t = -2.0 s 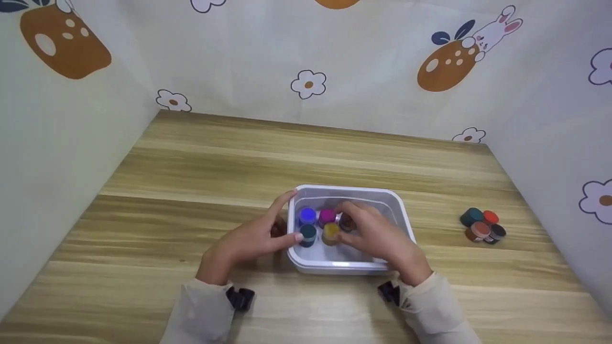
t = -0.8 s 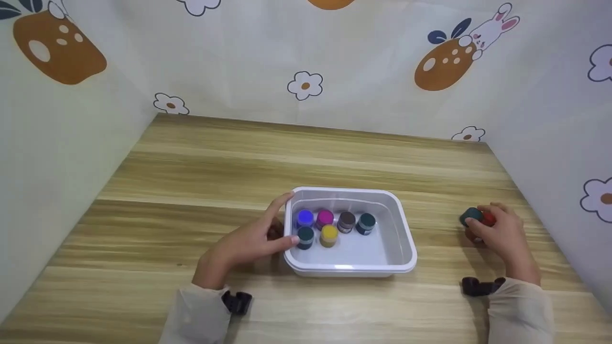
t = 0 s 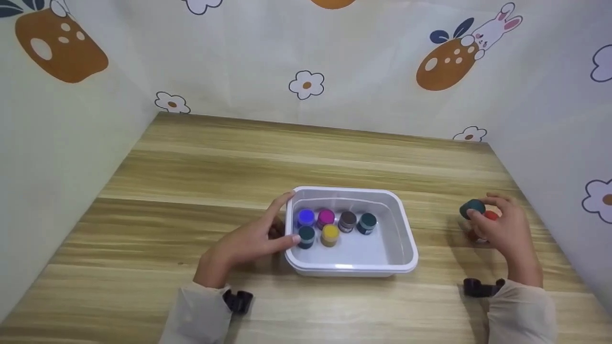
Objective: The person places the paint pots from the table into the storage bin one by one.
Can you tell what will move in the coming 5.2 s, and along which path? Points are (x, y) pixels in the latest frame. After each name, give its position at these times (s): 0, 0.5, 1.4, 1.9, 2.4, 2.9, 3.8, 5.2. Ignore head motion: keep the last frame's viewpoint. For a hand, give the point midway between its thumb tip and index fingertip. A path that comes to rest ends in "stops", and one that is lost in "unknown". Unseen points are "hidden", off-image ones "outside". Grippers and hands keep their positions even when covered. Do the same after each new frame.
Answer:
teal paint pot: (472, 208) (435, 203) (354, 236) stops
reddish-brown paint pot: (476, 236) (476, 236) (476, 236) (476, 236) (476, 236) (476, 236) (483, 231) (394, 217)
right hand: (470, 207) (434, 203) (349, 239) (347, 239) (353, 235) (442, 201) (477, 233) (386, 221)

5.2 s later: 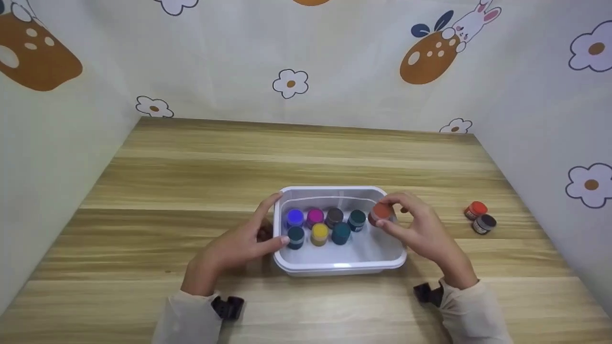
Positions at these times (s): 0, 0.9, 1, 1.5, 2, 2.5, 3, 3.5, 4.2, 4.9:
reddish-brown paint pot: (382, 214) (361, 233) stops
bright red paint pot: (475, 210) (475, 210) (475, 210) (475, 210) (475, 210) (476, 211) (480, 205) (432, 201) (325, 239) (301, 251)
right hand: (375, 218) (359, 238) (360, 238) (391, 210) (475, 204) (473, 210) (474, 206) (430, 204) (325, 245) (298, 255)

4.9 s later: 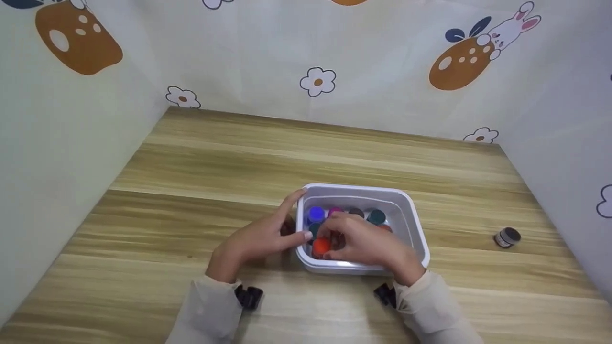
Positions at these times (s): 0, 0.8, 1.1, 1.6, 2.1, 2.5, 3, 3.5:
black paint pot: (507, 237) (507, 237) (507, 237) (507, 237) (510, 237) (504, 236) (468, 214) (379, 230)
right hand: (317, 251) (320, 247) (379, 221) (502, 225) (503, 237) (493, 236) (455, 217) (370, 235)

